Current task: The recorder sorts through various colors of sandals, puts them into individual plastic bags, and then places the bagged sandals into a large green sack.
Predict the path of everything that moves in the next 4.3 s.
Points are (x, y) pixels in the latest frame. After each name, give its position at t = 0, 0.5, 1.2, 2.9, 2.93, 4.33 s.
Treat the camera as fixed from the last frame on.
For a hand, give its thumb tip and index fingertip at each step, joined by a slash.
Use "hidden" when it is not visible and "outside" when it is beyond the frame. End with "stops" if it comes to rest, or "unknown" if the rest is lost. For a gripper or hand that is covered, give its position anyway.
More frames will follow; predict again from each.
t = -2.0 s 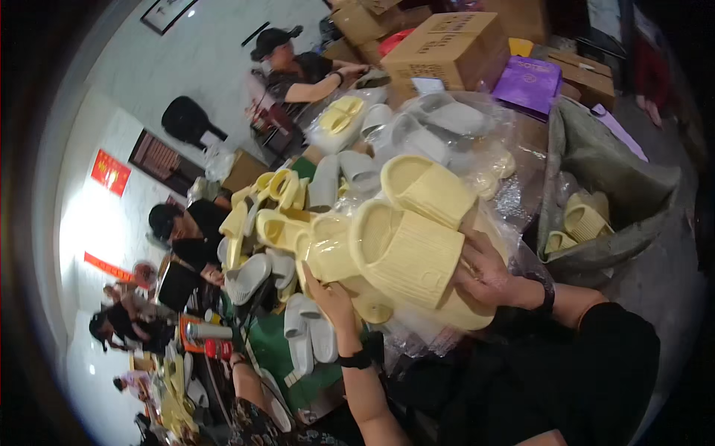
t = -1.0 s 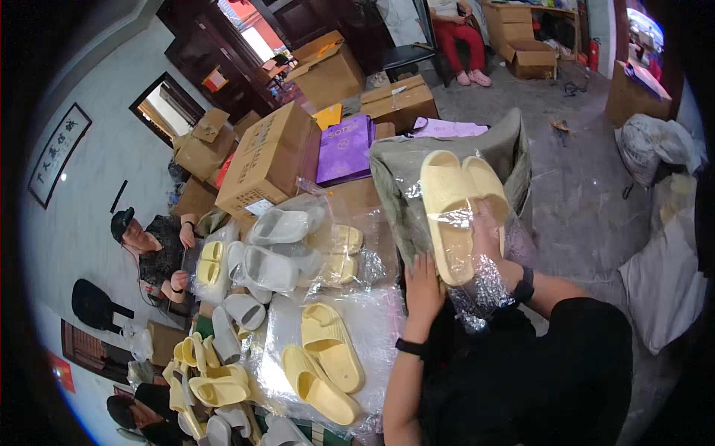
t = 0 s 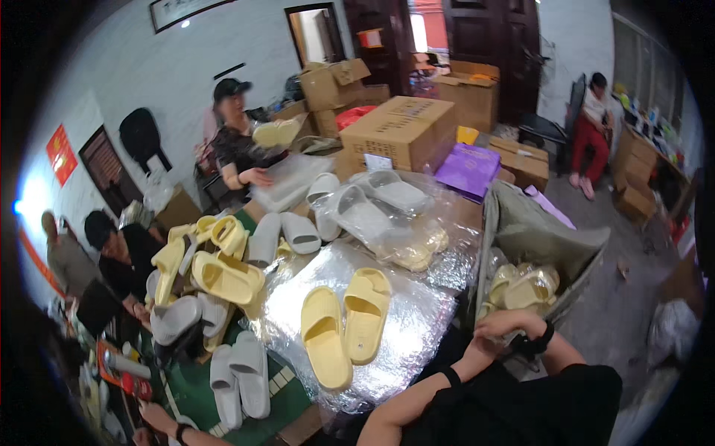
bagged pair of grey sandals: (380, 207) (391, 203) (503, 211) (521, 291) (521, 291) hidden
bagged pair of yellow sandals: (420, 248) (420, 248) (420, 248) (420, 248) (420, 248) (519, 283)
right hand: (475, 337)/(476, 335) (407, 245)/(390, 218) (564, 233)/(568, 214) (510, 332)/(515, 326) (506, 330)/(511, 324) (510, 310)/(509, 288)

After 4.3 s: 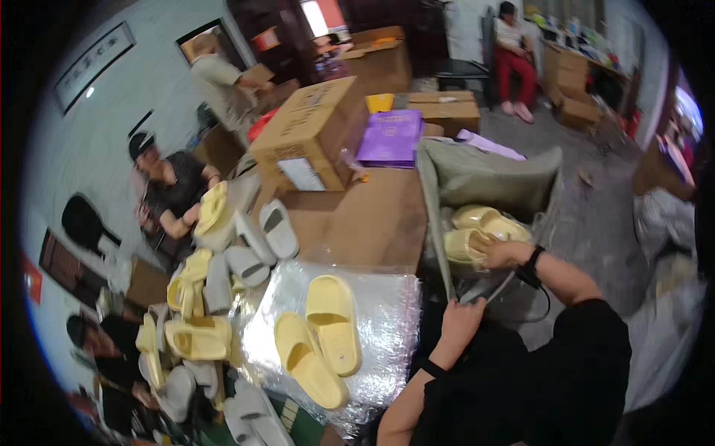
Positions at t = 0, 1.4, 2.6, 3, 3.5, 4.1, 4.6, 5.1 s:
pair of yellow sandals: (321, 340) (315, 346) (341, 334) (341, 347) (407, 380) (371, 355) (311, 337) (314, 324)
clear plastic bag: hidden hidden hidden hidden hidden (309, 346) (323, 336) (331, 331)
left hand: (476, 311)/(479, 304) (407, 369)/(396, 359) (385, 367)/(359, 362) (378, 368)/(351, 364) (352, 371)/(352, 370) (355, 372)/(349, 360) (371, 371)/(325, 379) (382, 374)/(346, 364)
right hand: (483, 265)/(474, 243) (314, 350)/(317, 339) (345, 336)/(338, 318) (370, 326)/(354, 319) (457, 335)/(438, 349) (403, 356)/(407, 339) (337, 342)/(334, 332) (362, 363)/(347, 357)

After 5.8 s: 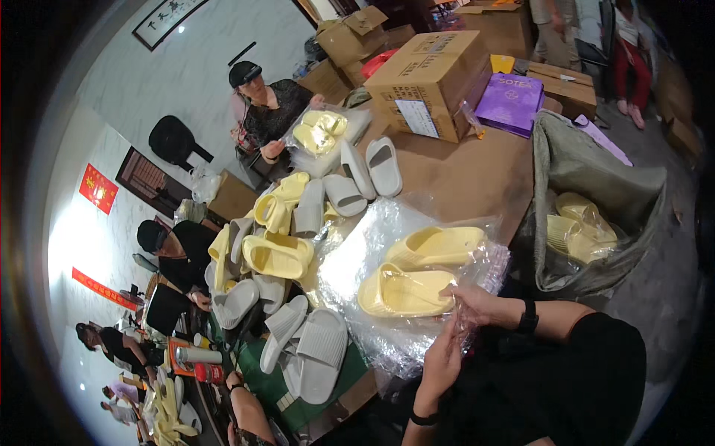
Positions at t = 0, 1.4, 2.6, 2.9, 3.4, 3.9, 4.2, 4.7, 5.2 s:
pair of grey sandals: (306, 346) (313, 328) (350, 321) (350, 321) (369, 294) (374, 291) (373, 222) (431, 284) (482, 344)
clear plastic bag: (433, 273) (467, 186) stops
left hand: (459, 340)/(457, 312) (311, 335)/(311, 325) (335, 308)/(334, 294) (330, 336)/(333, 319) (464, 335)/(451, 317) (457, 329)/(452, 316) (457, 325)/(443, 307) (441, 329)/(421, 316) (423, 326)/(399, 306)
right hand: (445, 287)/(431, 286) (448, 328)/(430, 308) (402, 385)/(383, 370) (344, 297)/(339, 307) (381, 328)/(376, 307) (363, 302)/(366, 272) (382, 273)/(385, 244) (429, 298)/(428, 279) (522, 313)/(500, 323)

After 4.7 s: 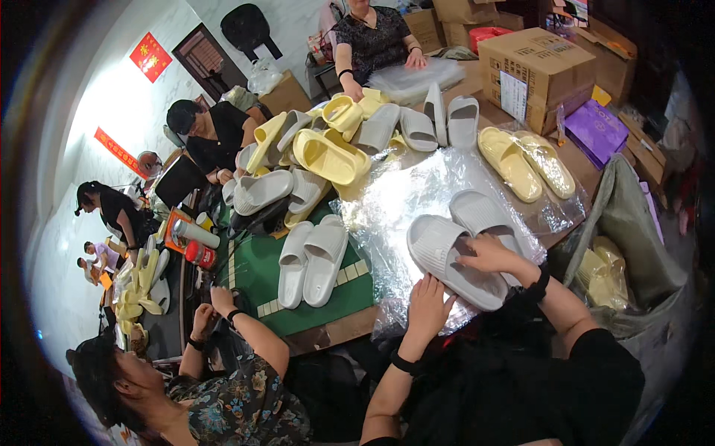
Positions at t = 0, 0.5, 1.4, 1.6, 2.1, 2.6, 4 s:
pair of grey sandals: (469, 248) (491, 327) (501, 307) (503, 303) (500, 276) (478, 260) (452, 216)
clear plastic bag: hidden hidden (428, 242) (431, 241) (429, 245) (444, 254) (453, 233)
left hand: (454, 297)/(441, 276) (441, 286)/(430, 256) (439, 267)/(435, 251) (439, 258)/(433, 241) (445, 256)/(435, 237) (468, 270)/(465, 246) (467, 306)/(456, 281)
right hand: (458, 262)/(461, 244) (535, 315)/(512, 315) unknown

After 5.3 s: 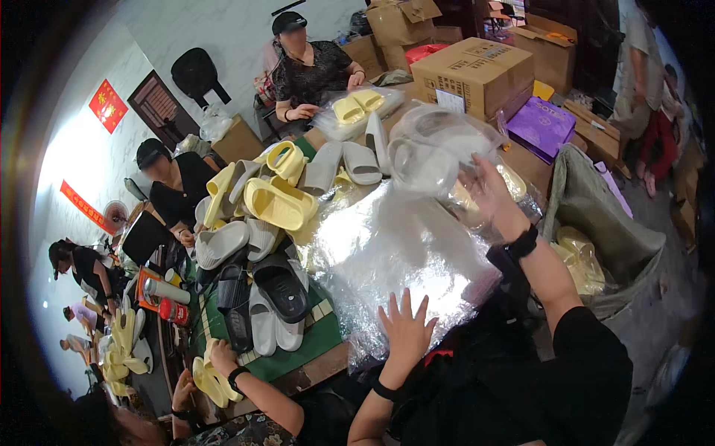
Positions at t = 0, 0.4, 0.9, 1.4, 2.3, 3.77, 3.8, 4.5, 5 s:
pair of grey sandals: (438, 148) (456, 159) stops
pair of black sandals: (260, 295) (260, 295) (260, 295) (262, 296) (383, 235) (400, 241) (400, 241) (407, 253) (457, 326)
clear plastic bag: (445, 158) (464, 168) stops
left hand: (436, 321)/(427, 297) (433, 323)/(424, 300) (395, 309)/(377, 287) (294, 298)/(281, 298) (405, 268)/(384, 256) (407, 310)/(406, 305) (410, 313)/(408, 304) (427, 318)/(412, 299) (400, 299)/(391, 279)
right hand: (473, 160)/(463, 161) (509, 168)/(494, 163) (457, 248)/(467, 222) (423, 322)/(410, 297) (422, 328)/(415, 307) (428, 296)/(424, 286) (428, 287)/(424, 275) (433, 250)/(428, 237) (525, 316)/(492, 316)

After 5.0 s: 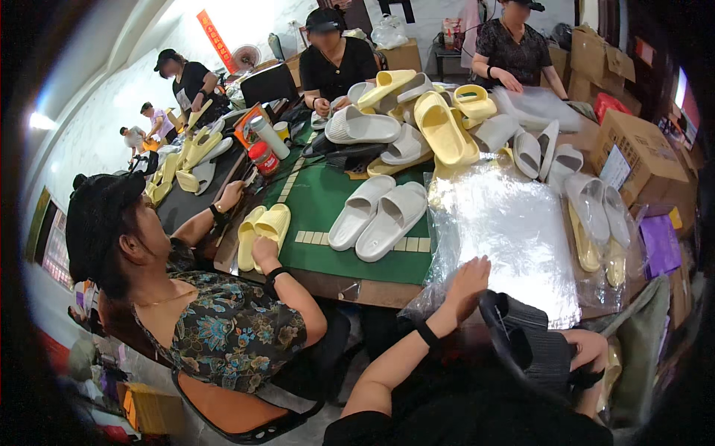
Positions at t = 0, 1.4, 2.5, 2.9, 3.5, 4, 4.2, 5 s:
pair of black sandals: (525, 340) (543, 295) (522, 246) (532, 273) (594, 173) stops
pair of grey sandals: (377, 217) (377, 217) (377, 217) (377, 217) (377, 217) (377, 217) (374, 215) (498, 230)
clear plastic bag: (497, 245) (517, 265) (514, 260) (529, 282) (596, 184) stops
left hand: (482, 284)/(489, 262) (531, 303)/(546, 281) outside outside outside (390, 225)/(389, 214) (386, 221)/(384, 209) (481, 243)/(474, 220)
right hand: (566, 373)/(545, 354) (536, 327)/(547, 321) (509, 313)/(509, 297) (570, 266)/(561, 269) (600, 176)/(603, 180) (606, 217)/(619, 204) (560, 278)/(568, 258) (489, 318)/(490, 301)

